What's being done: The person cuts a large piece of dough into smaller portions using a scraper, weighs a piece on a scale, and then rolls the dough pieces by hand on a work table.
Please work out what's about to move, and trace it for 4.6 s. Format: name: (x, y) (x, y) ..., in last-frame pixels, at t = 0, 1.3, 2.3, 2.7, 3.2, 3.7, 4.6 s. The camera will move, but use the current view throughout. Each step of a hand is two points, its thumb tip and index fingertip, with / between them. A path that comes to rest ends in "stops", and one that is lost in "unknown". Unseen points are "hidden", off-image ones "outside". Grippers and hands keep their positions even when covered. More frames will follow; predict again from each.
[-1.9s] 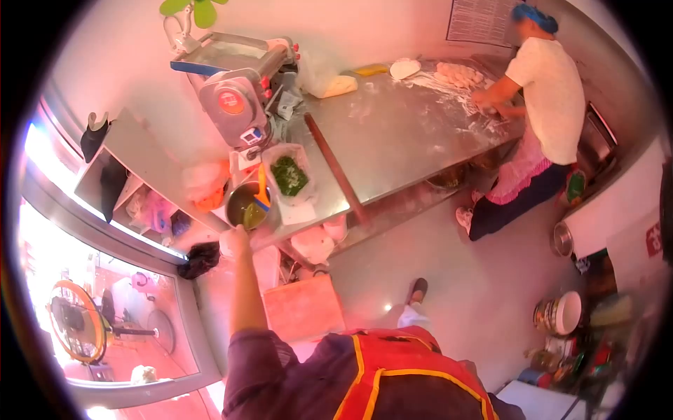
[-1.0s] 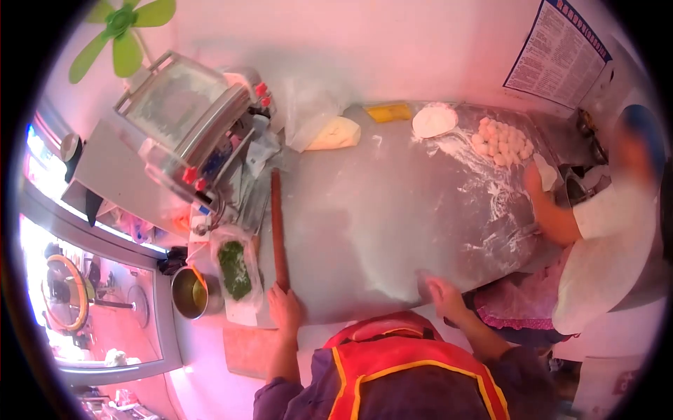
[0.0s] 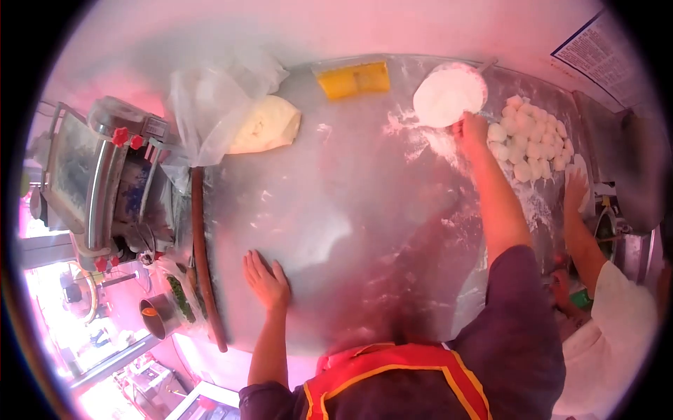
yellow dough scraper: (353, 81) (336, 82) (381, 137) (355, 206) (325, 150) (320, 122) (238, 180)
clear plastic bag: (219, 103) (219, 103) (219, 103) (219, 103) (203, 75) (197, 97) (197, 97)
large piece of dough: (260, 125) (260, 125) (260, 125) (260, 125) (260, 125) (260, 125) (232, 175)
left hand: (274, 264)/(254, 253) (272, 261)/(250, 253) (283, 266)/(257, 258) (217, 182)/(199, 149) (182, 78)/(186, 79) (222, 150)/(201, 141) (204, 168)/(214, 157)
right hand: (464, 111)/(463, 119) (365, 87)/(350, 69) (398, 122)/(395, 100) (375, 206)/(375, 173) (336, 151)/(346, 130) (325, 122)/(337, 92) (245, 184)/(238, 148)

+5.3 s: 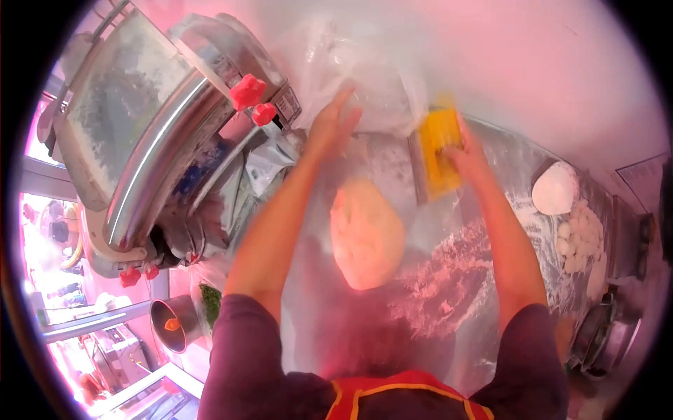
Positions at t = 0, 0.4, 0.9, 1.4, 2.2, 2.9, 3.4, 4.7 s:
yellow dough scraper: (437, 153) (413, 163) (412, 173) (463, 268) (414, 350) (506, 406) (537, 358) (534, 374)
clear plastic bag: (363, 84) (353, 112) stops
large piece of dough: (366, 233) (366, 233) (366, 233) (364, 229) (386, 281) (428, 310) (426, 287) (469, 321)
left hand: (357, 110)/(343, 88) (338, 152)/(336, 142) (334, 184)/(319, 168) (379, 254)/(369, 221) (395, 323)/(381, 289) (453, 331)/(447, 305) (438, 301)/(441, 268) (487, 347)/(496, 322)
right hand: (449, 147)/(458, 114) (409, 149)/(406, 126) (415, 161)/(403, 127) (481, 271)/(491, 227) (413, 356)/(437, 328) outside/(538, 394) (538, 371)/(553, 350) (534, 385)/(550, 369)

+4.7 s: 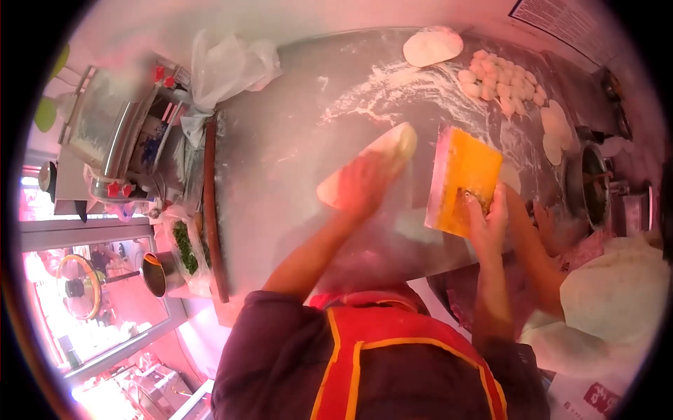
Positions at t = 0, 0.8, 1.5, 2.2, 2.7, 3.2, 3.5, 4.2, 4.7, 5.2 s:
yellow dough scraper: (464, 184) (447, 217) (451, 191) (300, 227) (282, 217) (311, 208) (305, 205) (327, 182) (312, 175) (340, 168)
large piece of dough: (368, 166) (379, 151) (366, 166) (322, 198) (314, 198) (323, 192) (325, 184) (321, 190) (334, 169) (330, 184)
left hand: (395, 180)/(387, 151) (373, 141)/(351, 114) (348, 191)/(333, 172) (314, 240)/(289, 218) (307, 233)/(290, 217) (318, 221)/(296, 196) (323, 217)/(302, 194) (324, 215)/(304, 189) (333, 196)/(318, 177) (328, 190)/(310, 164)
right hand: (473, 197)/(486, 173) (452, 228)/(463, 205) (456, 207)/(470, 179) (326, 245)/(305, 212) (304, 229)/(282, 199) (339, 228)/(321, 191) (327, 222)/(307, 188) (354, 205)/(337, 165) (331, 193)/(315, 159) (368, 188)/(349, 150)

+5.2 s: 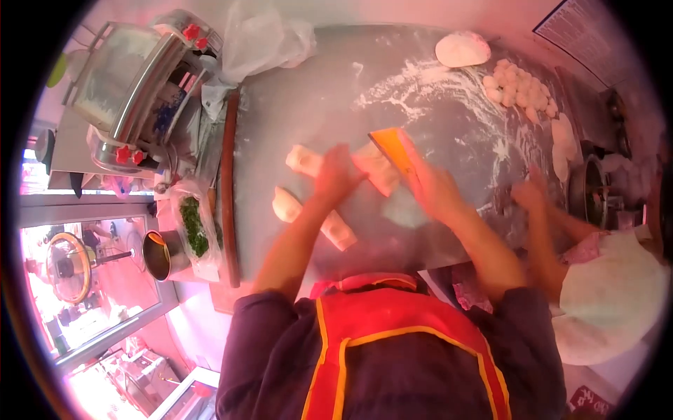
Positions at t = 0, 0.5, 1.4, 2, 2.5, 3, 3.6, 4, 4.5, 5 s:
yellow dough scraper: (392, 151) (372, 143) (400, 131) (388, 120) (488, 199) (476, 224) (448, 272) (442, 291) (454, 304) (448, 318)
large piece of dough: (381, 166) (392, 142) (398, 152) (399, 145) stops
oblong dough piece: (308, 163) (311, 164) (311, 164) (311, 164) (311, 164) (311, 164) (311, 164) (315, 165) (314, 179) (328, 180)
oblong dough piece: hidden hidden hidden (375, 162) (365, 163) (344, 133) stops
left hand: (362, 174)/(345, 146) (378, 169)/(362, 148) (399, 161)/(381, 139) (378, 161)/(360, 140) (370, 177)/(364, 148) (289, 172)/(272, 151) (285, 209)/(281, 183) (311, 164)/(298, 145) (320, 180)/(308, 153) (328, 172)/(331, 163)
right hand: (417, 174)/(405, 135) (380, 168)/(377, 126) (420, 154)/(404, 118) (403, 139)/(397, 104) (492, 211)/(514, 181) (482, 234)/(508, 208) (447, 288)/(480, 265) (443, 302)/(475, 284) (448, 319)/(483, 305) (443, 330)/(455, 318)

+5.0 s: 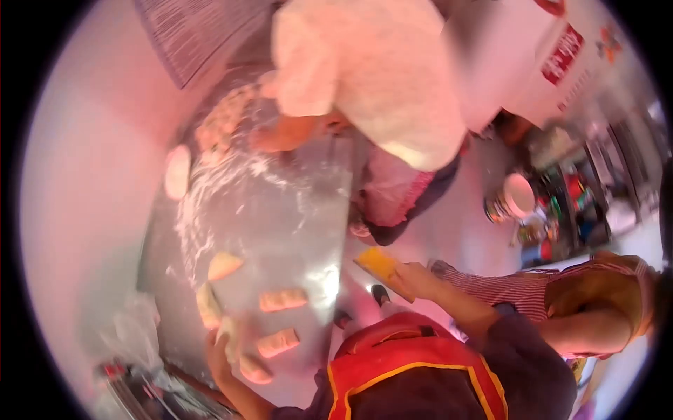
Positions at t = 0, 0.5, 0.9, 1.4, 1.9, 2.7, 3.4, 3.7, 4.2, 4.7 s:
yellow dough scraper: (381, 269) (476, 242) (528, 263) (527, 287) (542, 230) (555, 232) (569, 204) (583, 189) (603, 176) (616, 152)
oblong dough piece: (229, 338) (417, 248) (499, 190) (534, 142) (551, 123) (556, 128) (605, 152) (605, 161) (608, 152) (609, 152)
left hand: (223, 335)/(221, 329) (398, 231)/(417, 227) (493, 171)/(501, 181) (532, 133)/(536, 141) (550, 115)/(551, 122) (555, 123)/(556, 129) (609, 149)/(605, 152) (609, 159)/(608, 159) (605, 145)/(605, 145) (606, 154)/(608, 149)
right hand: (389, 278)/(387, 260) (478, 250)/(470, 238) (526, 258)/(526, 245) (528, 288)/(529, 284) (543, 229)/(546, 227) (556, 230)/(553, 228) (570, 203)/(573, 212) (585, 191)/(590, 199) (605, 178)/(609, 181) (616, 156)/(621, 154)

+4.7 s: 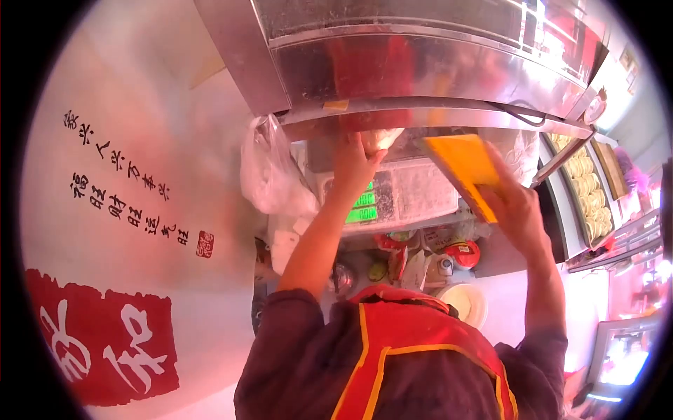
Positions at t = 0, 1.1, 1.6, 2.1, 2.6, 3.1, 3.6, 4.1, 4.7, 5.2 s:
yellow dough scraper: (466, 173) (394, 149) (469, 202) (458, 199) (485, 208) (537, 355) outside outside hidden hidden
oblong dough piece: (383, 138) (382, 141) (383, 142) (383, 142) (399, 138) (456, 210) outside outside hidden hidden
small dough scrap: hidden hidden (343, 226) (337, 209) (421, 333) (468, 399) outside outside outside hidden
left hand: (381, 150)/(363, 126) (365, 158)/(358, 156) (328, 210)/(334, 215) (342, 185)/(337, 183) (393, 151)/(395, 130) (438, 209)/(445, 193) outside outside unknown
right hand: (490, 193)/(491, 147) (435, 158)/(383, 130) (493, 211)/(470, 171) (479, 207)/(466, 166) (494, 242)/(497, 198) (534, 368)/(550, 345) outside outside unknown

